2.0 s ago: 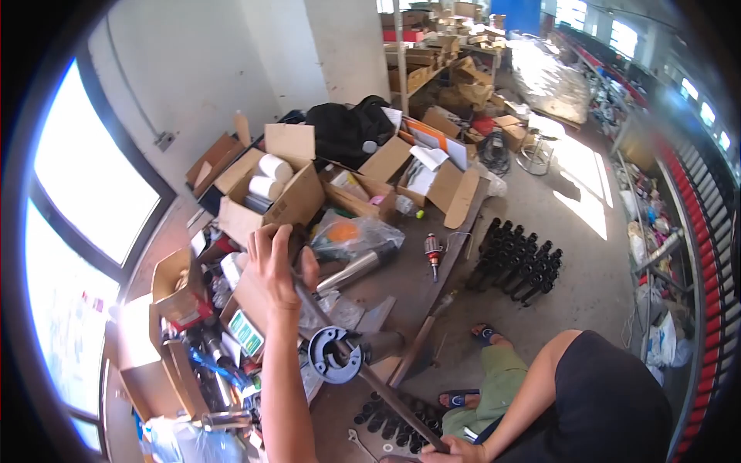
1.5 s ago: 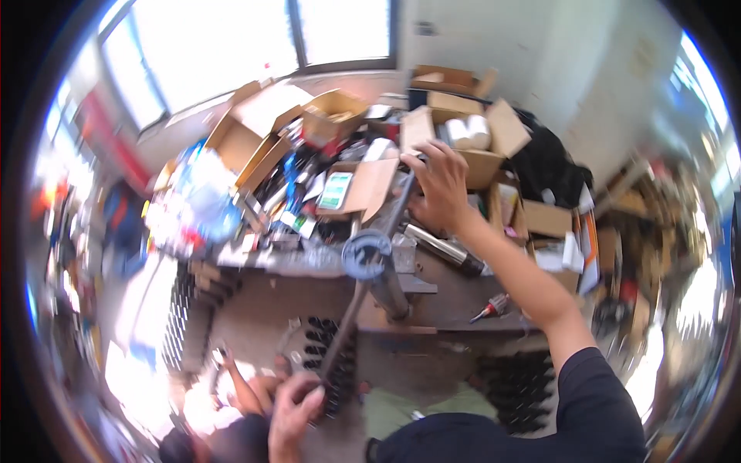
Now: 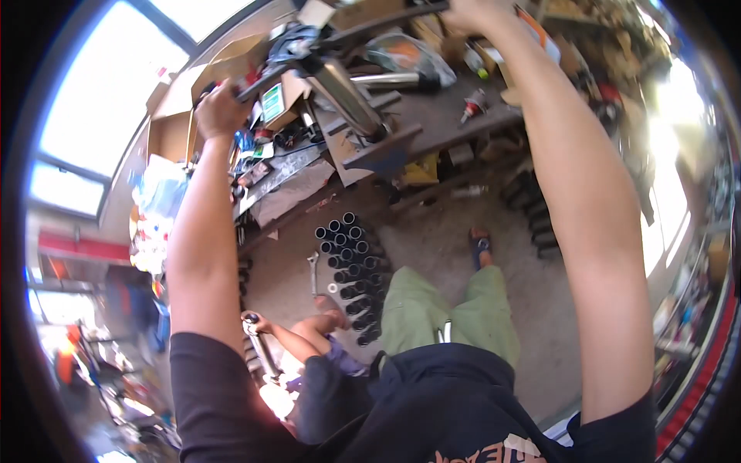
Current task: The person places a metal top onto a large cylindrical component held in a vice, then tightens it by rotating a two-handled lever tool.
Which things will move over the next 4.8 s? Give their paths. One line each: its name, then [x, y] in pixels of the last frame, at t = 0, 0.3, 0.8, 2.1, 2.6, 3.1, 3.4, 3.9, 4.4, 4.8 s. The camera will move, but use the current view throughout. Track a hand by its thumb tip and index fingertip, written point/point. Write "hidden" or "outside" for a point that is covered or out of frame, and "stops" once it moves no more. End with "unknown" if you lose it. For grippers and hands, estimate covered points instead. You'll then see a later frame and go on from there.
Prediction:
long steel lever bar: [330, 46] [309, 43] [349, 29] [436, 124] stops
steel cylinder with black end caps: [336, 90] [331, 90] [325, 111] [382, 100] [383, 63] [386, 83] [361, 82] [367, 114] [371, 97] [369, 81]
left hand: [250, 88]/[236, 91] [237, 80]/[227, 85] [315, 130]/[309, 99] [342, 96]/[403, 105] [350, 82]/[426, 62] [347, 85]/[410, 79] [320, 82]/[364, 76] [334, 112]/[384, 108] [333, 103]/[384, 80] [321, 88]/[363, 83]
right hand: [448, 14]/[462, 4] [446, 25]/[448, 21] outside [500, 180]/[506, 179] [525, 220]/[529, 223] [522, 210]/[524, 213] [527, 225]/[531, 227] [514, 203]/[518, 207] [516, 211]/[520, 211] [517, 216]/[520, 216]

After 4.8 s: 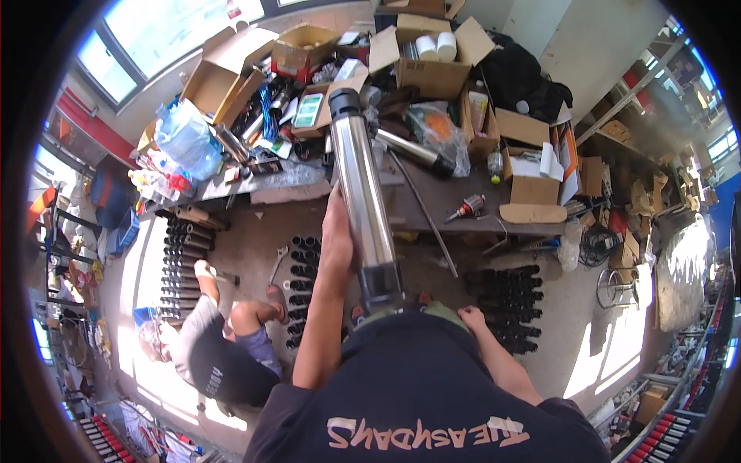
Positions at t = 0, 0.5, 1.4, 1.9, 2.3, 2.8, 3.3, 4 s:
long steel lever bar: [425, 211] [425, 211] [425, 211] [425, 211] [425, 211] [428, 256] [431, 228] [459, 266]
steel cylinder with black end caps: [365, 199] [380, 211] [509, 271] [478, 305] hidden hidden hidden hidden
steel cylinder with black end caps: hidden hidden hidden hidden hidden [327, 341] [340, 343] [336, 157]
left hand: [324, 196]/[363, 192] [354, 204]/[396, 200] [468, 312]/[483, 290] [371, 325]/[369, 323] [332, 354]/[329, 354] [332, 354]/[323, 353] [340, 398]/[334, 392] [329, 112]/[323, 114]
right hand: [458, 310]/[462, 311] [463, 308]/[465, 311] [525, 272]/[546, 240] [477, 311]/[490, 311] [498, 303]/[503, 307] [469, 268]/[474, 258] [461, 277]/[463, 284] [473, 331]/[477, 344]

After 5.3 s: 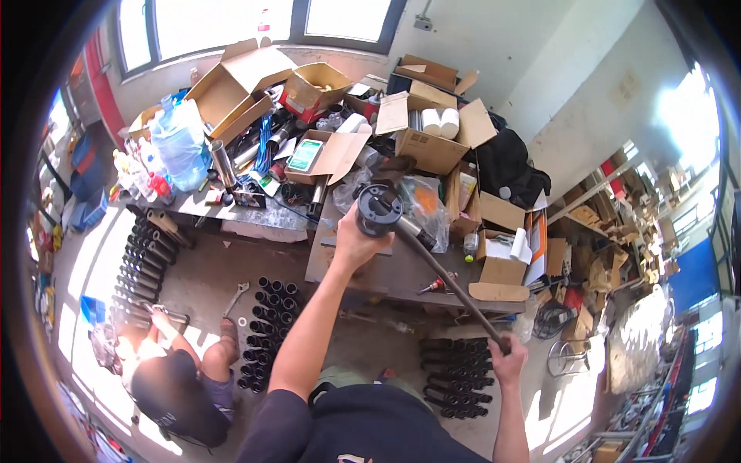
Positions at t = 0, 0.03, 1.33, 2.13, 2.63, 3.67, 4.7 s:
long steel lever bar: [449, 281] [445, 275] [411, 244] [285, 242] [309, 192] [371, 206] [473, 278]
steel cylinder with black end caps: [375, 225] [374, 224] [369, 243] [330, 231] [325, 233] [344, 230] [289, 226]
left hand: [387, 234]/[376, 206] [388, 233]/[378, 205] [322, 179]/[314, 177] [272, 203]/[260, 203] [289, 254]/[268, 272] [298, 177]/[278, 164] [308, 267]/[310, 234]
right hand: [485, 343]/[491, 345] [490, 330]/[498, 328] [493, 298]/[508, 297] [293, 312]/[303, 293] [369, 136]/[373, 131] [470, 245]/[478, 241] [507, 321]/[511, 324]

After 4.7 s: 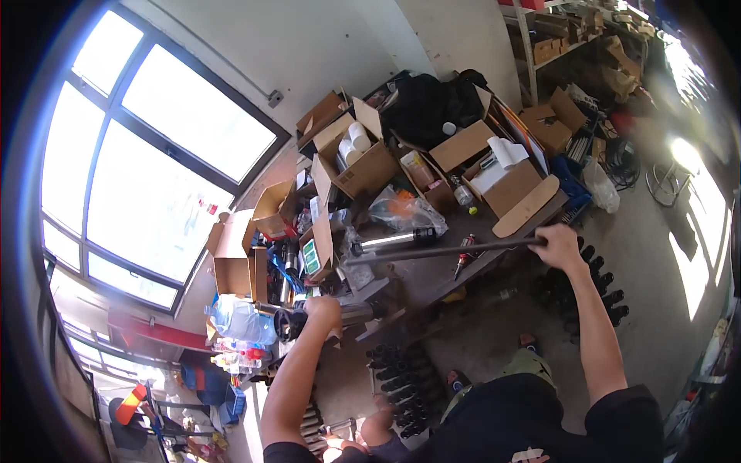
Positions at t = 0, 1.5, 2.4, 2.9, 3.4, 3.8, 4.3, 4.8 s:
long steel lever bar: [446, 250] [431, 288] stops
steel cylinder with black end caps: [315, 321] [347, 325] [354, 337] [356, 343] [355, 348] [358, 344] [354, 340] [351, 333]
left hand: [338, 338]/[327, 316] [326, 339]/[359, 316] [331, 343]/[361, 321] [333, 348]/[365, 334] [330, 348]/[361, 333] [340, 342]/[359, 329] [339, 340]/[355, 320] [339, 338]/[367, 328]
right hand: [525, 248]/[534, 246] [546, 351]/[548, 354] [546, 354]/[552, 355] [551, 352]/[555, 354] [539, 351]/[546, 351] [535, 349]/[542, 347] [538, 353]/[546, 352] [525, 346]/[531, 348]

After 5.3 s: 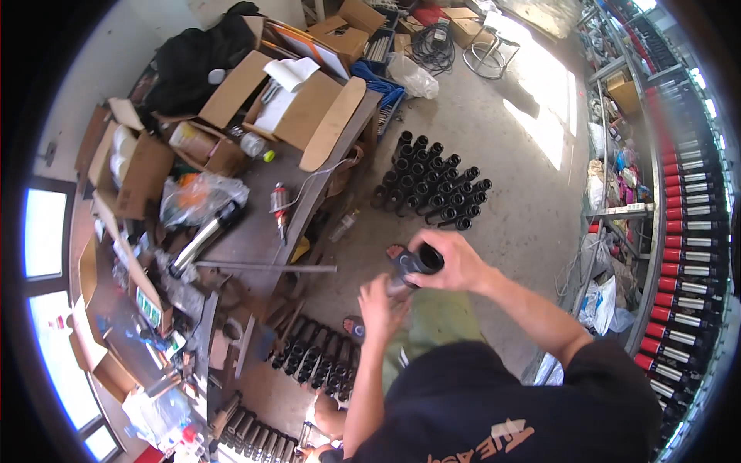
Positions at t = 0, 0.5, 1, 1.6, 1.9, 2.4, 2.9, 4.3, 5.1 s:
long steel lever bar: [266, 267] [266, 267] [266, 267] [304, 273] [301, 272] [330, 273] [296, 294] [289, 289] [313, 275]
steel cylinder with black end caps: [410, 270] [413, 218] hidden hidden hidden hidden hidden hidden hidden
steel cylinder with black end caps: hidden hidden hidden [355, 373] [346, 434] [176, 380] [185, 367] stops
left hand: [406, 303]/[384, 281] [386, 358]/[382, 358] [378, 379]/[380, 383] [358, 375]/[367, 379] [359, 446]/[351, 438] [162, 373]/[158, 375] [185, 358]/[166, 349] [366, 385]/[369, 385] [269, 375]/[252, 376]
right hand: [412, 280]/[415, 252] [417, 223]/[429, 214] [399, 215]/[404, 211] [321, 240]/[333, 239] [378, 265]/[389, 269] [412, 271]/[426, 268] [398, 291]/[414, 291] [385, 280]/[397, 275] [405, 281]/[423, 280]

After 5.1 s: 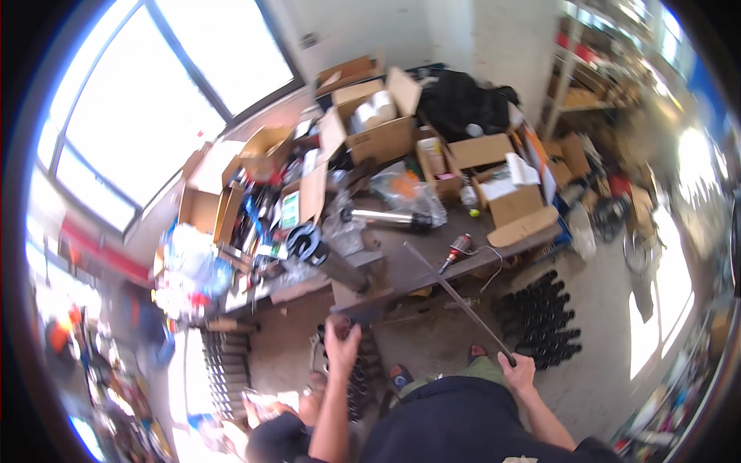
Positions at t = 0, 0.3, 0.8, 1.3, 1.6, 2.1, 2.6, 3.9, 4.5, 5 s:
long steel lever bar: [461, 301] [417, 287] [331, 300] [319, 202] [429, 184] [334, 237] [334, 283] [307, 221] [347, 217] [374, 232]
steel cylinder with black end caps: [331, 262] [332, 262] [307, 262] [331, 265] [378, 241] [324, 256] [314, 275] [332, 258] [335, 256] [345, 259]
left hand: [360, 330]/[347, 319] [347, 250]/[321, 238] [340, 246]/[317, 234] [340, 241]/[322, 236] [366, 243]/[344, 239] [334, 249]/[324, 243] [335, 283]/[331, 256] [285, 281]/[275, 289] [285, 243]/[273, 242] [315, 244]/[312, 248]
right hand: [501, 355]/[509, 365] [493, 335]/[507, 342] [379, 385]/[372, 376] [232, 210]/[232, 211] [361, 140]/[375, 144] [429, 237]/[457, 225] [399, 343]/[427, 348] [354, 137]/[357, 132] [441, 176]/[454, 169] [455, 231]/[464, 229]

